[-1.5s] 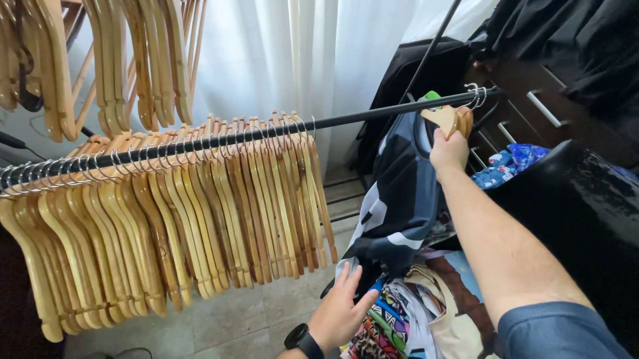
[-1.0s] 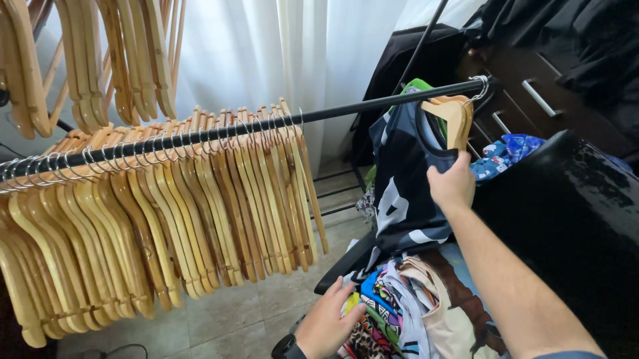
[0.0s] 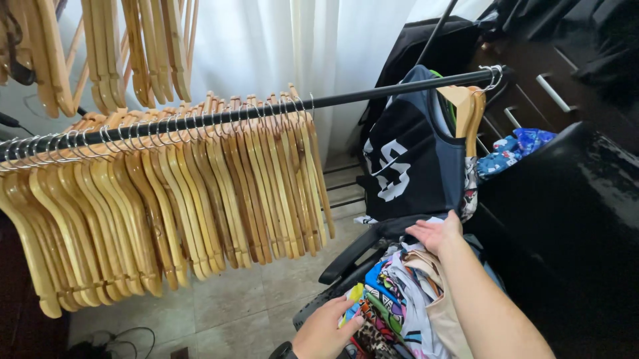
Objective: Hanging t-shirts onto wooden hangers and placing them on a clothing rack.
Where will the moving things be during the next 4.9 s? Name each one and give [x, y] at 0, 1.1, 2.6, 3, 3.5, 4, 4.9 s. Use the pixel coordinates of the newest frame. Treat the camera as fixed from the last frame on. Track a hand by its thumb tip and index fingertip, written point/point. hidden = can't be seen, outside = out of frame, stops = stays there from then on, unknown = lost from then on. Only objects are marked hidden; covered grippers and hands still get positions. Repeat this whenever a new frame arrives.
beige and brown printed t-shirt: [439, 299] [515, 335] outside outside outside outside outside
wooden hanger: [316, 160] [316, 160] [316, 160] [316, 160] [316, 160] [316, 160] [327, 150]
left hand: [360, 322]/[356, 304] [412, 342]/[410, 319] [410, 343]/[423, 332] [212, 321]/[236, 309] outside/[123, 353] [92, 354]/[95, 339] [192, 350]/[187, 343]
right hand: [448, 210]/[414, 227] [534, 303]/[527, 304] outside outside outside [302, 346]/[301, 332] [332, 179]/[334, 174]

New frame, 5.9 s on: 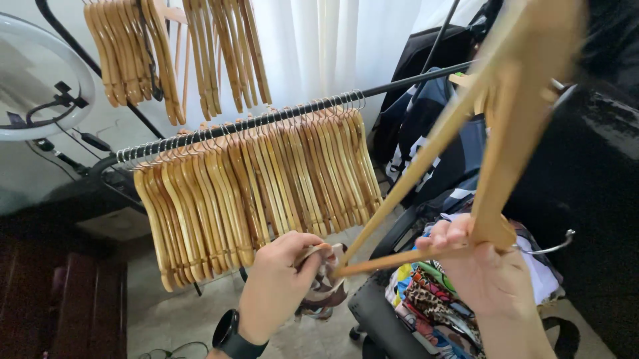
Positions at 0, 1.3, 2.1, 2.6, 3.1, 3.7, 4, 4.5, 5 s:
beige and brown printed t-shirt: [324, 289] [319, 299] [356, 280] [358, 273] [349, 270] [409, 304] [452, 324] [438, 202] [422, 153]
wooden hanger: [489, 219] [343, 272] [383, 222] [361, 212] [372, 204] [466, 255] [521, 273] [485, 119] [474, 78]
left hand: [321, 249]/[322, 246] [309, 259]/[308, 252] [327, 253]/[326, 230] [310, 244]/[304, 233] [287, 242]/[292, 229] [377, 235]/[375, 226] [384, 211]/[401, 218] [427, 213]/[418, 211] [399, 262]/[392, 249]
right hand: [491, 246]/[467, 231] [358, 280]/[353, 269] [383, 235]/[381, 228] [431, 241]/[423, 236] [427, 234]/[420, 227] [504, 323]/[498, 320] [555, 350]/[558, 351] [487, 173]/[491, 183] [460, 116]/[465, 125]

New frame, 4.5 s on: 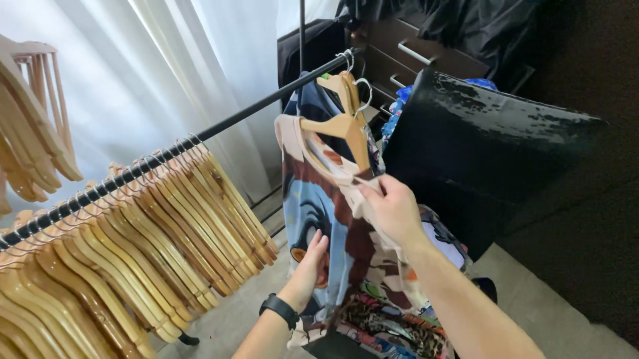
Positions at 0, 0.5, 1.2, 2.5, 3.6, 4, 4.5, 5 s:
beige and brown printed t-shirt: [334, 219] [313, 166] [322, 152] stops
wooden hanger: [344, 128] [335, 78] [322, 86] stops
lavender Tom and Jerry t-shirt: [441, 239] [441, 239] [441, 239] [419, 226] [404, 229] outside outside outside
left hand: [324, 239]/[322, 232] [315, 295]/[310, 276] [315, 307]/[312, 288] [411, 262]/[403, 252] [375, 260]/[379, 249] [252, 348]/[256, 349] outside outside
right hand: [362, 186]/[371, 193] [333, 121]/[343, 128] [336, 133]/[344, 131] [427, 255]/[433, 256] [413, 257]/[419, 253] [279, 351]/[245, 310] outside [219, 355]/[225, 345]

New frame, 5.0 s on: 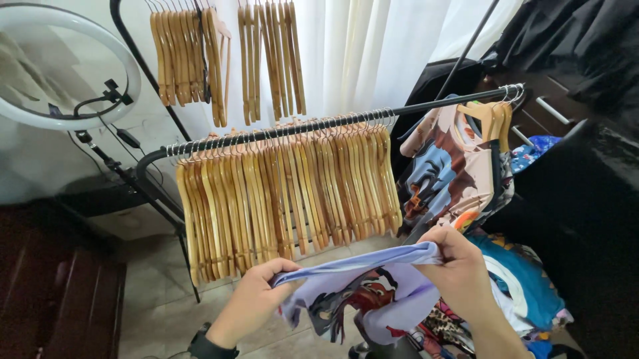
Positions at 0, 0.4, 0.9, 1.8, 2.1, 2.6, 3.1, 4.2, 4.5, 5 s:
lavender Tom and Jerry t-shirt: [359, 289] [374, 282] [397, 277] [371, 271] [374, 265] [378, 281] [360, 265] [401, 260] [404, 275] [429, 263]
wooden hanger: [389, 170] [389, 170] [389, 170] [453, 146] [508, 184] [520, 196] [381, 241] [466, 248] [449, 234] [466, 213]
left hand: [302, 280]/[304, 280] [320, 271]/[323, 268] [373, 251]/[370, 247] [369, 238]/[365, 236] [374, 235]/[372, 234] [382, 235]/[378, 235] [336, 212]/[334, 211] [321, 213]/[311, 212] [373, 233]/[357, 239] [356, 240]/[360, 230]
right hand: [410, 255]/[420, 249] [430, 246]/[440, 243] [396, 196]/[395, 186] [449, 174]/[454, 175] [506, 194]/[497, 197] [486, 220]/[490, 205] [412, 252]/[406, 244] [482, 261]/[470, 256] [458, 245]/[448, 237] [483, 228]/[469, 225]

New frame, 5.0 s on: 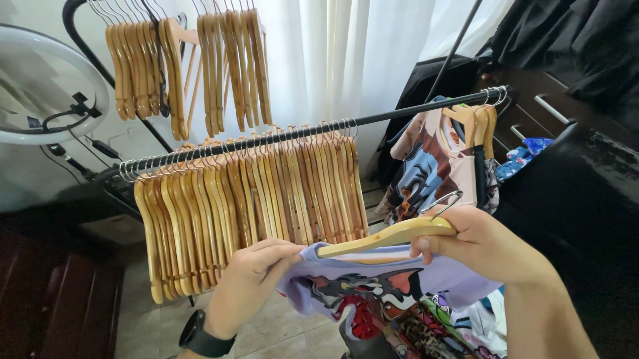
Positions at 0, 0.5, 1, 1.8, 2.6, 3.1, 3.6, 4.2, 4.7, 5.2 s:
lavender Tom and Jerry t-shirt: [374, 281] [360, 278] [349, 279] [334, 257] [367, 273] [418, 251] [399, 193] [416, 181] [423, 176] [426, 175]
wooden hanger: [409, 230] [405, 218] [408, 212] [335, 187] [400, 247] [431, 199] [454, 116] [453, 113] [455, 113] [458, 116]
teal t-shirt with white collar: [516, 291] [516, 291] [516, 291] [516, 291] [516, 291] [516, 291] [516, 291] [516, 291] [516, 291] [501, 245]
left hand: [294, 259]/[300, 248] [287, 266]/[286, 238] [244, 252]/[239, 230] [267, 231]/[254, 215] [358, 292]/[354, 279] [365, 308]/[354, 280] [374, 324]/[363, 298] [372, 332]/[362, 309] [377, 323]/[370, 301] [420, 308]/[417, 292]
right hand: [429, 245]/[416, 241] [411, 232]/[403, 227] [413, 228]/[408, 228] [449, 214]/[446, 208] [424, 244]/[419, 237] [449, 201]/[442, 197] [458, 126]/[466, 125] [463, 107]/[468, 112] [471, 103]/[472, 116] [477, 272]/[483, 265]

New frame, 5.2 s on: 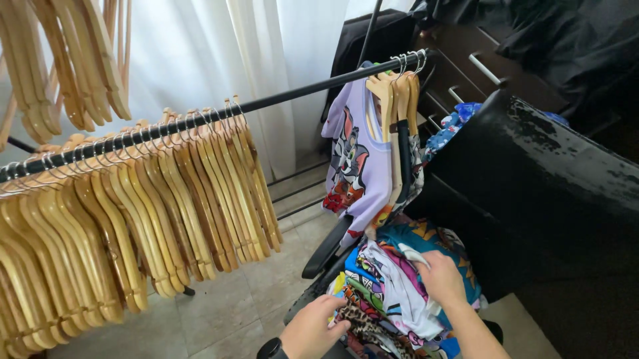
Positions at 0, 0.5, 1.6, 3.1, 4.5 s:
teal t-shirt with white collar: [424, 254] [461, 264] outside outside outside
wooden hanger: [262, 179] [262, 179] [262, 179] [262, 179] [400, 249]
left hand: [347, 324]/[346, 303] [374, 329]/[371, 310] outside/[121, 356] outside/[116, 346] [161, 355]/[161, 337]
right hand: [414, 264]/[420, 255] [477, 244]/[469, 251] [210, 353]/[203, 338] [273, 222]/[276, 215] [412, 248]/[398, 230]

